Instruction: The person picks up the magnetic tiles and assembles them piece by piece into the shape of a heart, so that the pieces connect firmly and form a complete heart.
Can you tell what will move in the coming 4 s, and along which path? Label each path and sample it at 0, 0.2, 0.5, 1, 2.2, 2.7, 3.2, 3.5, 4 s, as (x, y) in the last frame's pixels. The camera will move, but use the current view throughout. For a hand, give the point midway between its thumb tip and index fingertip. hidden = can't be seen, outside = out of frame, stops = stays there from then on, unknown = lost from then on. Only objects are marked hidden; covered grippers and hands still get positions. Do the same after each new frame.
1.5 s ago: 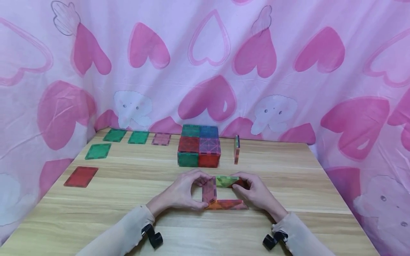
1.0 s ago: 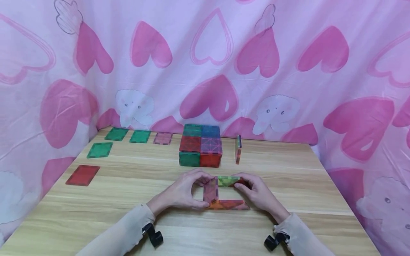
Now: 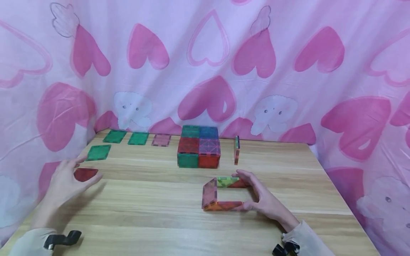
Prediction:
red square tile: (83, 175) (82, 178) (81, 179) (96, 178) (210, 177) (228, 190) stops
left hand: (91, 165) (84, 172) (77, 177) (94, 180) (205, 181) (224, 191) (219, 181) (197, 154) (166, 144)

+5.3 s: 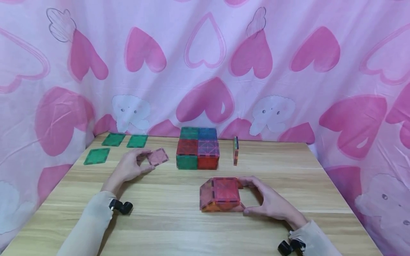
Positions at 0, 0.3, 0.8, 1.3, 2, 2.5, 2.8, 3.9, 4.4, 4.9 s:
lime and red trapezoid of tiles: hidden hidden hidden hidden hidden hidden hidden (219, 185) (215, 179) (198, 170)
pink square tile: (206, 194) (206, 194) (206, 194) hidden hidden (205, 193) (205, 193) (200, 189) (195, 182) (180, 174)
red square tile: (226, 190) (226, 190) (226, 190) (226, 190) (226, 190) (225, 189) (224, 190) (220, 203) (213, 196) (198, 186)
pink square tile: (158, 157) (153, 151) (182, 150) (238, 181) (242, 194) (243, 194) (242, 194) (240, 189) (233, 184) (215, 175)
left hand: (151, 160) (145, 151) (176, 148) (235, 177) (242, 189) (209, 194) (209, 196) (207, 192) (192, 169) (187, 166)
right hand: (242, 197) (242, 197) (242, 197) (243, 194) (241, 197) (241, 198) (241, 197) (237, 192) (230, 189) (213, 177)

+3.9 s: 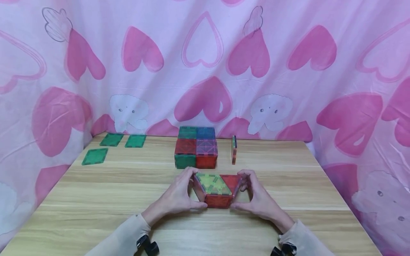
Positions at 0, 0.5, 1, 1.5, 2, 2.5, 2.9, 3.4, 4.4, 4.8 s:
lime and red trapezoid of tiles: (218, 183) (213, 178) (196, 169) (195, 163) (195, 163) stops
pink square tile: (199, 188) (194, 181) (178, 173) (179, 167) stops
red square tile: (218, 201) (212, 195) (196, 185) (195, 178) (195, 178) (192, 177) stops
pink square tile: (238, 188) (231, 183) (213, 174) (211, 168) stops
red triangle tile: hidden hidden hidden hidden hidden (229, 145) (228, 165) (218, 193) hidden hidden
lime green triangle tile: hidden hidden hidden hidden hidden (235, 150) (238, 169) (232, 194) (230, 200) (233, 201)
left hand: (205, 191) (190, 168) (185, 165) (183, 164) (183, 164) (182, 163) (190, 161) (226, 197) (223, 196) (228, 200)
right hand: (235, 191) (228, 187) (212, 176) (214, 169) (236, 148) (241, 155) (246, 175) (241, 201) (234, 204) (233, 204)

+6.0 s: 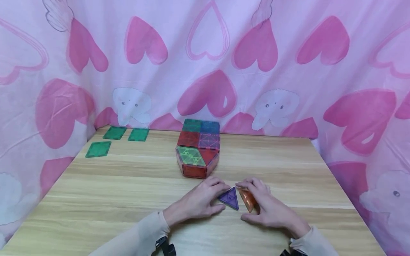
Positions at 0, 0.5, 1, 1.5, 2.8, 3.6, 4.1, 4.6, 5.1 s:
purple triangle tile: (231, 199) (231, 203) (231, 205) (229, 203) (263, 172) (263, 172) (264, 172) (253, 178) (253, 177)
orange triangle tile: (247, 199) (250, 197) (260, 190) (252, 200) (293, 172) (285, 175) (274, 173) (263, 176) (263, 174)
red triangle tile: hidden hidden hidden hidden (197, 203) (214, 193) (228, 182) (240, 173) (241, 173)
left hand: (228, 200) (231, 207) (227, 211) (224, 207) (200, 209) (218, 214) (248, 181) (246, 177) (245, 175)
right hand: (239, 202) (243, 195) (248, 190) (239, 207) (283, 171) (279, 172) (269, 174) (260, 179) (261, 177)

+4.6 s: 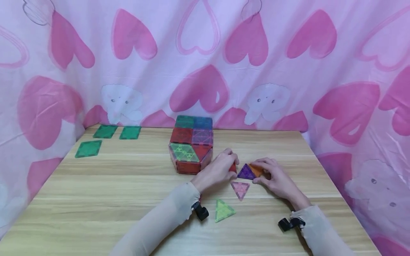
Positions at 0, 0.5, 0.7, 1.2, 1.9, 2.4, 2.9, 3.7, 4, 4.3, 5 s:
purple triangle tile: (246, 172) (247, 171) (247, 170) (247, 171) (248, 164) stops
lime green triangle tile: (223, 210) (223, 210) (223, 210) (223, 210) (223, 210) (223, 210) (223, 210) (220, 199) (223, 201) (223, 201) (226, 193)
pink triangle tile: (240, 189) (240, 189) (240, 189) (240, 189) (240, 189) (240, 189) (239, 189) (238, 189) (233, 196) (234, 196) (239, 195)
pink triangle tile: (197, 205) (197, 205) (197, 205) (197, 205) (197, 205) (197, 205) (196, 201) (209, 199) (212, 197) stops
left hand: (239, 171) (239, 170) (233, 173) (235, 170) (238, 168) (234, 169) (199, 204) (217, 201) (218, 199) (217, 200) (215, 182)
right hand: (254, 173) (254, 171) (255, 171) (254, 171) (258, 167) (261, 165) (225, 210) (235, 192) (230, 200) (229, 201) (234, 199)

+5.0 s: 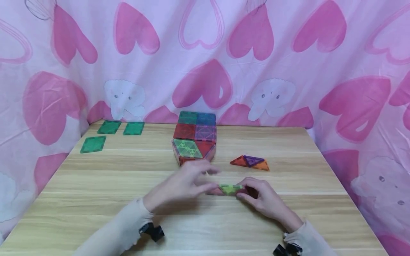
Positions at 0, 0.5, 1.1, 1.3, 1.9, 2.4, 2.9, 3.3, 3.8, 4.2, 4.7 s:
purple triangle tile: (252, 161) (252, 161) (252, 161) (252, 161) (252, 161) (252, 161) (252, 161) (252, 161) (249, 161) (243, 174) (238, 178)
orange triangle tile: (261, 166) (261, 166) (261, 166) (261, 166) (261, 166) (261, 166) (261, 166) (261, 166) (259, 163) (253, 174) (248, 181)
red triangle tile: (240, 161) (240, 161) (240, 161) (240, 161) (240, 161) (240, 161) (240, 161) (240, 161) (237, 163) (232, 177) (230, 181)
lime green triangle tile: (229, 190) (240, 192) (240, 192) (239, 192) (240, 195) (240, 198) (240, 202) stops
pink triangle tile: (242, 192) (252, 194) (252, 194) (252, 194) (253, 197) (253, 200) (253, 203) stops
pink triangle tile: (216, 191) (225, 194) (226, 194) (225, 194) (225, 198) (225, 201) (227, 205) stops
green square tile: (94, 144) (97, 147) (100, 149) (104, 153) (114, 129) (210, 181) (219, 191) stops
left hand: (218, 179) (124, 129) (106, 150) (105, 154) (115, 130) (212, 183) (222, 192) stops
right hand: (237, 196) (248, 198) (247, 198) (248, 198) (248, 201) (248, 204) (248, 208) (269, 175) (257, 162) (251, 175) (247, 181)

